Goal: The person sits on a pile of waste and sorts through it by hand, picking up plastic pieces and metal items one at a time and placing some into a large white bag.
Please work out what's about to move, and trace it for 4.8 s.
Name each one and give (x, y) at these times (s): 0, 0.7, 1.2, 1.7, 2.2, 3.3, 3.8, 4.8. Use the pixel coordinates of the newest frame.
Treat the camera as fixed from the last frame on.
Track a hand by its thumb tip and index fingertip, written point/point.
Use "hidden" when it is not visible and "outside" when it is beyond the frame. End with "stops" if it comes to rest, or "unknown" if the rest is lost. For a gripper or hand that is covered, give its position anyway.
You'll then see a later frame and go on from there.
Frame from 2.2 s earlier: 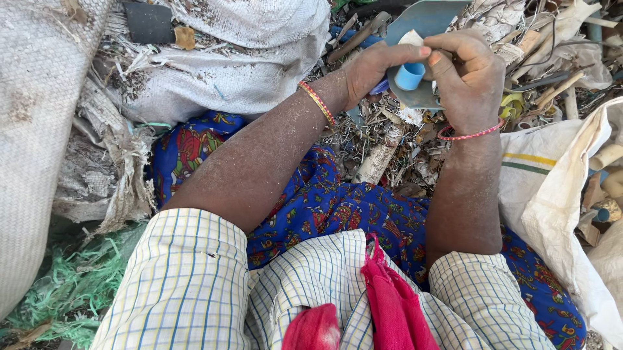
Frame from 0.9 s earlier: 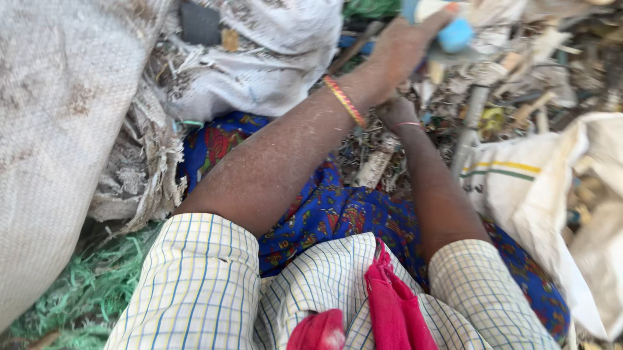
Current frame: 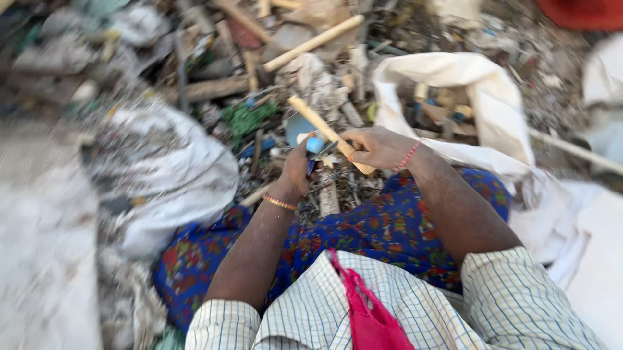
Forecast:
curved blue-grey plastic piece with blue pipe fitting: (307, 136) (452, 112) stops
short tan pipe piece: (329, 133) (402, 117) (457, 105) stops
thin blue pipe: (258, 148) (258, 148) (258, 148) (258, 148) (258, 148) (287, 165) (274, 164) (241, 161)
left hand: (310, 131)/(319, 144) (440, 103)/(424, 89) (267, 168)/(257, 163) (246, 148)/(237, 139) (237, 142)/(234, 132) (237, 149)/(228, 140) stops
right hand: (351, 155)/(341, 142) (492, 82)/(491, 64) (324, 156)/(319, 145) (300, 158)/(294, 154) (270, 142)/(254, 124) (308, 166)/(304, 155) (279, 151)/(272, 143) (299, 128)/(295, 124)

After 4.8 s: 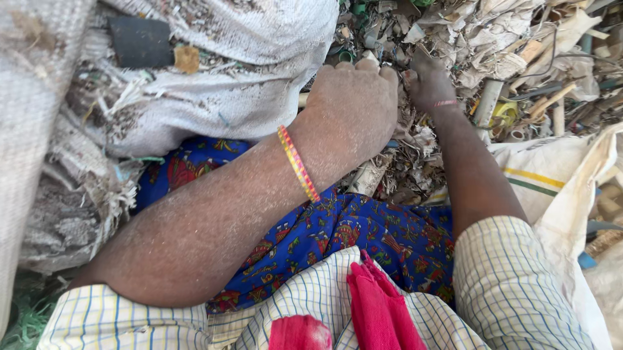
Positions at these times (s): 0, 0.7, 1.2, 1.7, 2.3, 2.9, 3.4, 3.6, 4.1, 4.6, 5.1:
crumpled tan tape scraps: hidden hidden hidden hidden hidden hidden hidden hidden hidden (412, 143) (400, 112)
left hand: (379, 109)/(372, 84) (368, 106)/(363, 90) (396, 94)/(391, 43) (444, 143)/(476, 88) (419, 83)/(452, 46) (402, 83)/(409, 67) (400, 176)/(393, 145) (405, 171)/(403, 143) (385, 113)/(378, 78) (378, 111)/(407, 92) (383, 110)/(386, 101)
right hand: (412, 79)/(411, 68) (385, 98)/(390, 79) (368, 114)/(371, 88) (351, 92)/(354, 71) (351, 106)/(349, 90) (376, 138)/(373, 127) (414, 164)/(408, 159) (423, 145)/(417, 141) (350, 158)/(339, 140) (426, 141)/(424, 134) (414, 109)/(415, 99)

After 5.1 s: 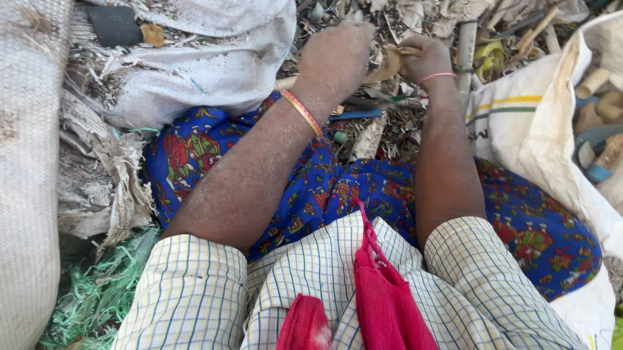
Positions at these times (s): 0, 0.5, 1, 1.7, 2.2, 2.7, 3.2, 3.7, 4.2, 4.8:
crumpled tan tape scraps: (387, 64) (390, 49) (392, 32) (420, 100) (431, 113) (433, 97) (390, 103) (389, 105) (388, 107) (447, 94)
brown plastic strip: hidden hidden hidden (381, 21) (407, 80) (416, 74) (407, 63) (398, 60) (390, 57) (378, 91)
left hand: (357, 47)/(359, 39) (371, 47)/(366, 38) (360, 36)/(359, 37) (361, 7)/(353, 13) (400, 75)/(385, 68) (403, 57)/(390, 53) (387, 41)/(369, 40) (387, 42)/(365, 38) (381, 38)/(367, 26) (367, 55)/(361, 49)
right hand: (399, 57)/(398, 47) (354, 61)/(358, 55) (383, 45)/(384, 27) (416, 100)/(412, 82) (431, 106)/(429, 93) (430, 98)/(434, 87) (391, 111)/(391, 95) (343, 146)/(339, 138) (377, 120)/(377, 113) (446, 93)/(439, 83)

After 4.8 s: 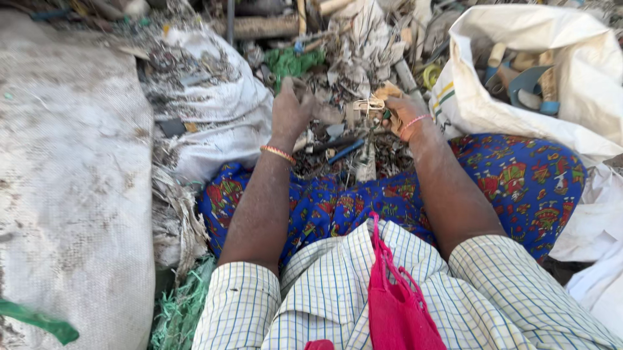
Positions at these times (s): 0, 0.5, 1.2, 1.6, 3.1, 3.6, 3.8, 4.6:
crumpled tan tape scraps: (386, 99) (375, 99) (374, 99) (373, 100) hidden hidden hidden hidden
brown plastic strip: (326, 113) (334, 118) (330, 129) (330, 124) hidden (342, 136) (357, 152) (362, 152)
cream clothes peg: (368, 105) (354, 101) (342, 102) (341, 94) hidden (354, 107) (371, 121) (381, 123)
left hand: (308, 95)/(303, 93) (330, 99)/(330, 98) (333, 103)/(337, 92) (329, 97)/(331, 84) unknown
right hand: (383, 98)/(377, 95) (372, 98)/(363, 93) (381, 93)/(375, 93) (382, 96)/(381, 96) outside (486, 140)/(491, 109) (395, 134)/(407, 97) (384, 136)/(394, 131)

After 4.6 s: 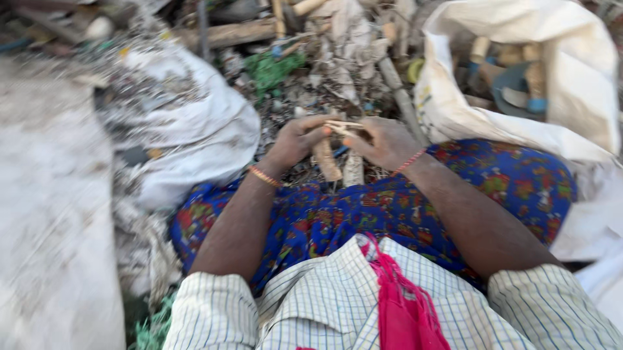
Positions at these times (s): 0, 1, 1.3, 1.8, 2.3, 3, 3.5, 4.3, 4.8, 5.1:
brown plastic strip: (326, 160) (321, 164) (324, 157) (343, 156) (376, 109) hidden hidden hidden hidden hidden
cream clothes peg: (344, 127) (341, 131) (342, 126) (350, 109) (337, 98) (349, 115) (350, 122) (352, 118) (338, 139) (342, 135)
left hand: (329, 131)/(335, 119) (329, 141)/(333, 116) (328, 131)/(327, 123) (339, 123)/(344, 120) (329, 115)/(333, 111) (339, 129)/(334, 125) (340, 131)/(342, 123) (342, 135)/(343, 127) (329, 133)/(334, 134) (327, 123)/(330, 133)
right hand: (346, 142)/(359, 135) (347, 140)/(362, 138) (344, 143)/(357, 110) (341, 146)/(337, 122) (386, 111)/(378, 100) (348, 125)/(346, 123) (353, 129)/(347, 134) (353, 126)/(346, 132) (342, 161)/(343, 127) (347, 147)/(353, 135)

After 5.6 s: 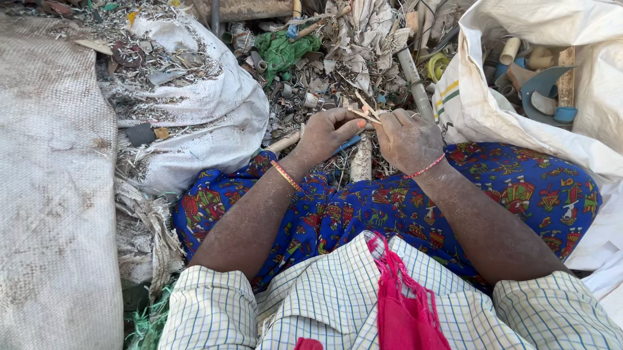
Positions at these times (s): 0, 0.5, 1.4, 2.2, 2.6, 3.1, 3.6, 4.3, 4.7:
cream clothes peg: (366, 110) (367, 113) (371, 119) (378, 119) (373, 120) (372, 118) (367, 123) (369, 124) (374, 129)
left hand: (361, 126)/(359, 122) (364, 128)/(358, 126) (362, 135)/(359, 113) (368, 137)/(372, 107) (363, 122)/(368, 114) (360, 123)/(368, 110) (361, 138)/(363, 115) (365, 137)/(370, 113) (370, 142)/(381, 116)
right hand: (376, 124)/(385, 122) (376, 127)/(385, 128) (371, 124)/(371, 116) (374, 133)/(366, 120) (373, 137)/(366, 134) (372, 134)/(370, 125) (371, 126)/(371, 116) (382, 113)/(374, 112) (382, 115)/(376, 116)

